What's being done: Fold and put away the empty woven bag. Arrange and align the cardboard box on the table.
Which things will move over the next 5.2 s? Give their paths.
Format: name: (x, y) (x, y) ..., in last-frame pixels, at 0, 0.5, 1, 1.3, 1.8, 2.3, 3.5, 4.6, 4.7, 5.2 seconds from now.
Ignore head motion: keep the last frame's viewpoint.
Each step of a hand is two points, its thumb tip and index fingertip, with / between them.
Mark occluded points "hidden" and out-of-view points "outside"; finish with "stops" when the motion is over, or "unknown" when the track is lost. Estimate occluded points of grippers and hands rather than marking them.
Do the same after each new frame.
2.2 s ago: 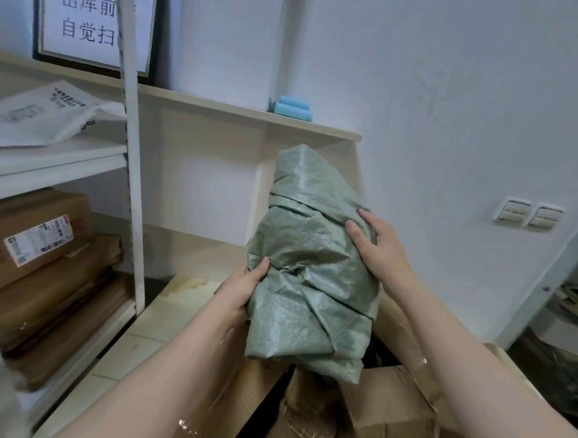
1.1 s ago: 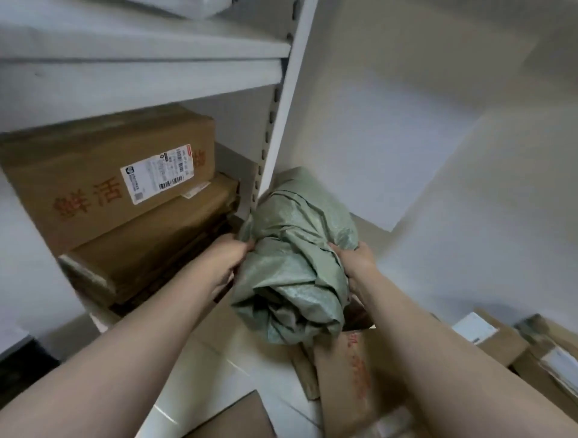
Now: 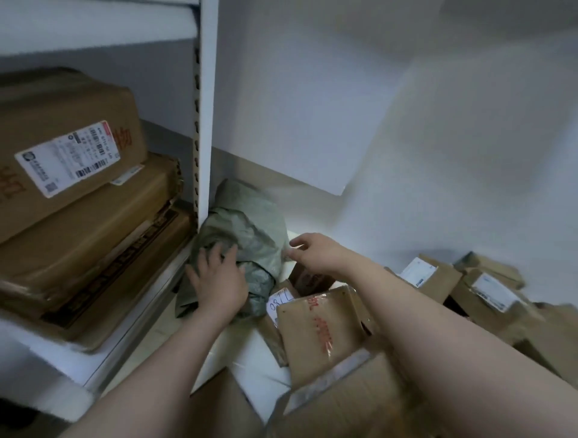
green woven bag: (237, 246) (289, 317) hidden hidden hidden hidden hidden hidden hidden hidden
left hand: (238, 266)/(232, 244) (518, 326)/(482, 354) outside outside outside outside outside outside outside outside
right hand: (285, 247)/(292, 249) (548, 330)/(538, 337) outside outside outside outside outside outside outside outside

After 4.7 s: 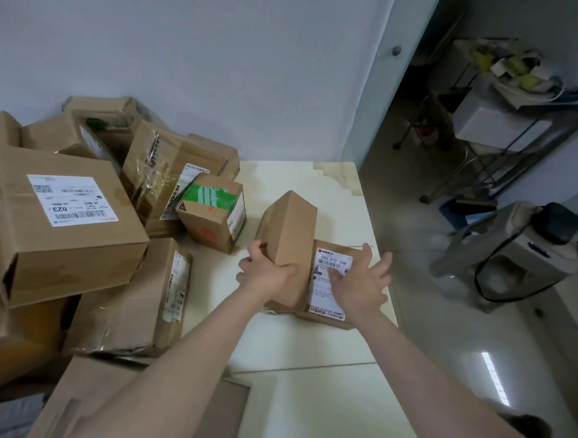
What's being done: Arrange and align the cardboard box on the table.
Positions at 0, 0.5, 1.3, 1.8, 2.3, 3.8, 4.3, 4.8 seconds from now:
small box with white label: (334, 284) (339, 277) (340, 174) (339, 169) stops
long narrow cardboard box: (288, 249) (283, 247) (283, 197) (290, 196) (284, 206) (295, 175) stops
small box with green tape: (212, 212) (212, 212) (212, 212) (212, 212) (212, 212) (267, 278) (350, 245) (339, 217)
medium box with clear tape: (166, 178) (166, 178) (166, 178) (166, 178) (166, 178) (166, 178) (166, 178) (177, 182)
left hand: (297, 265)/(262, 244) (294, 260)/(256, 241) (273, 197)/(261, 198) (293, 201)/(263, 185) (299, 216)/(280, 205) (258, 284)/(250, 257) (279, 209)/(261, 180) (192, 175)/(126, 133)
right hand: (329, 270)/(364, 247) (296, 303)/(348, 259) (321, 193)/(345, 175) (327, 208)/(317, 218) (300, 226)/(302, 207) (269, 291)/(285, 246) (361, 249)/(373, 244) (376, 236)/(370, 245)

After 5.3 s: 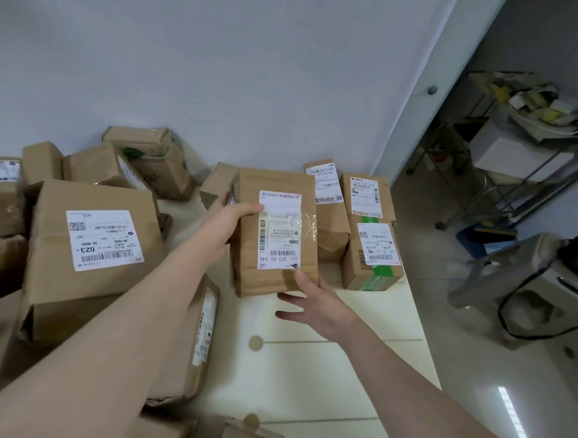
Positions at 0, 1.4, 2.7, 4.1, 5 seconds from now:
large box labeled 023: (95, 253) (95, 253) (95, 253) (388, 341) (392, 339)
medium box with clear tape: (275, 231) (272, 219) (284, 204) stops
small box with blue-striped label: (219, 185) (216, 211) (232, 195) (233, 202) (233, 202)
worn taped box with long label: (185, 343) (185, 343) (185, 343) (185, 343) (237, 303)
left hand: (262, 209)/(255, 195) (211, 222)/(199, 193) (228, 217)/(217, 191) (389, 384)/(349, 348) (219, 340)/(214, 320)
right hand: (293, 271)/(291, 265) (281, 237)/(295, 245) (277, 268)/(274, 272) (421, 407)/(426, 390) (244, 326)/(255, 321)

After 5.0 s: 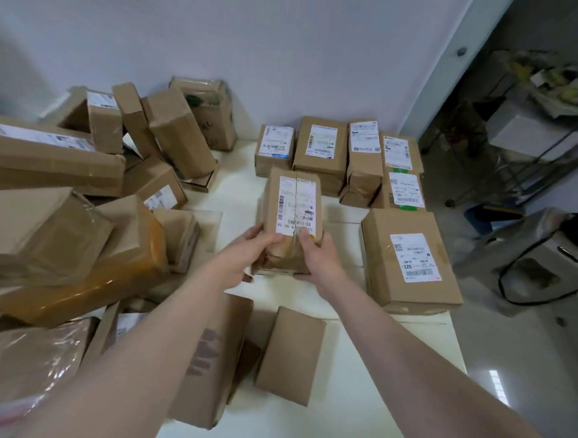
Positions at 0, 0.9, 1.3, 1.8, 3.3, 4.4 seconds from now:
worn taped box with long label: (291, 217) (345, 218) stops
small flat box with blue-cornered label: (291, 354) (291, 354) (298, 368) (360, 372) (454, 409) (462, 374)
box with dark printed figures: (210, 357) (210, 357) (210, 357) (210, 357) (256, 332) (399, 381)
left hand: (281, 237)/(272, 228) (295, 286)/(285, 283) (303, 305)/(296, 313) (329, 327)/(333, 334) (241, 327)/(253, 336) (377, 379)/(357, 355)
right hand: (300, 228)/(306, 230) (327, 274)/(334, 275) (330, 316)/(324, 346) (374, 356)/(379, 349) (299, 348)/(283, 346) (454, 388)/(457, 387)

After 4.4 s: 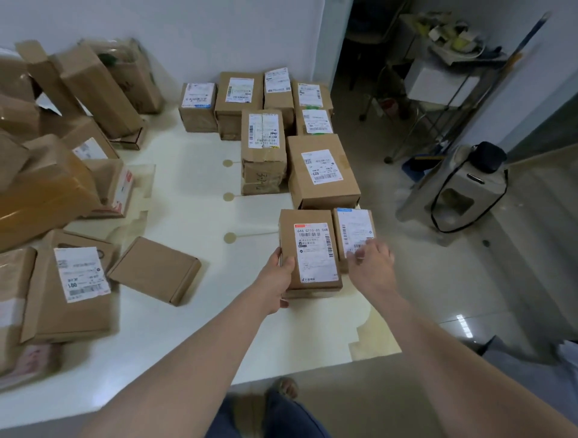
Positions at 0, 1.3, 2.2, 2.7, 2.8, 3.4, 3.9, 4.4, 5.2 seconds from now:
box with dark printed figures: (310, 252) (302, 248) (303, 247) (304, 248) (304, 247) (298, 233) stops
flat mailer box with red-cornered label: (154, 270) (207, 245) (252, 212) (261, 206) (263, 204) (257, 202) stops
box with orange tape: (45, 194) (45, 194) (45, 194) (45, 194) (45, 194) (45, 194) (62, 205) (115, 189) (189, 176)
plain box with taped ends: outside outside hidden hidden hidden outside outside (46, 208) (139, 201)
worn box with Chinese print: hidden hidden hidden hidden hidden hidden hidden outside (4, 198)
left hand: (291, 253)/(280, 247) (189, 235)/(182, 223) (222, 214)/(221, 202) (237, 203)/(225, 194) (239, 209)/(225, 199) (53, 140)/(24, 111) outside outside (3, 150)/outside
right hand: (354, 251)/(359, 254) (240, 237)/(258, 241) (278, 235)/(286, 218) (277, 229)/(287, 216) (277, 228)/(287, 216) (138, 188)/(157, 182) (15, 147)/(64, 140) (63, 180)/(114, 184) (159, 174)/(197, 172)

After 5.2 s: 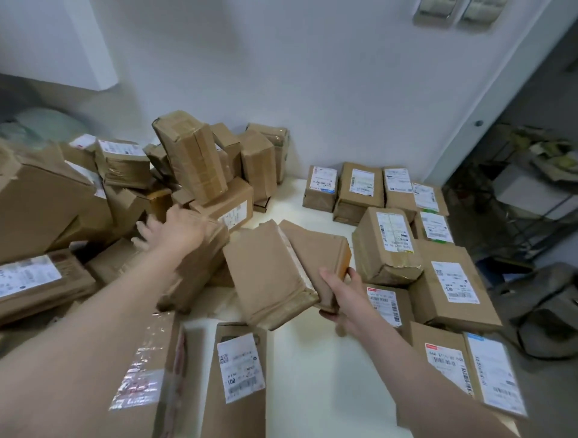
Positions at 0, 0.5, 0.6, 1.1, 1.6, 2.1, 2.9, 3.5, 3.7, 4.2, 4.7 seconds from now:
box with orange tape: (318, 260) (307, 262) (313, 264) (360, 245) (323, 232) (343, 252) (333, 236) (334, 228) (334, 230) (339, 231) (342, 226)
plain box with taped ends: (269, 274) (289, 381) (289, 381) (289, 381) (289, 381) (289, 381) (289, 381) (289, 381) (289, 381) (289, 381) hidden
worn box with Chinese print: (191, 262) (207, 265) (210, 266) (227, 243) stops
small box with red-and-white tape: (243, 251) (243, 251) (243, 251) (243, 251) (265, 251) (286, 251) (285, 224) (294, 221) (291, 220) (281, 215) (299, 216)
left hand: (200, 220)/(173, 206) (210, 231)/(190, 233) (218, 227)/(195, 229) (292, 204)/(285, 207) (299, 204)/(308, 221) (314, 217)/(325, 214) (285, 216)/(285, 219) (302, 226)/(301, 208) (307, 227)/(287, 207) (272, 215)/(274, 208) (285, 207)/(288, 195)
right hand: (318, 268)/(338, 266) (319, 266)/(336, 264) (324, 268)/(341, 269) (344, 255)/(404, 246) (348, 241)/(353, 241) (349, 255)/(354, 249) (340, 250)/(346, 253) (313, 238)/(317, 226) (307, 250)/(320, 229) (318, 250)/(331, 239) (309, 228)/(311, 221)

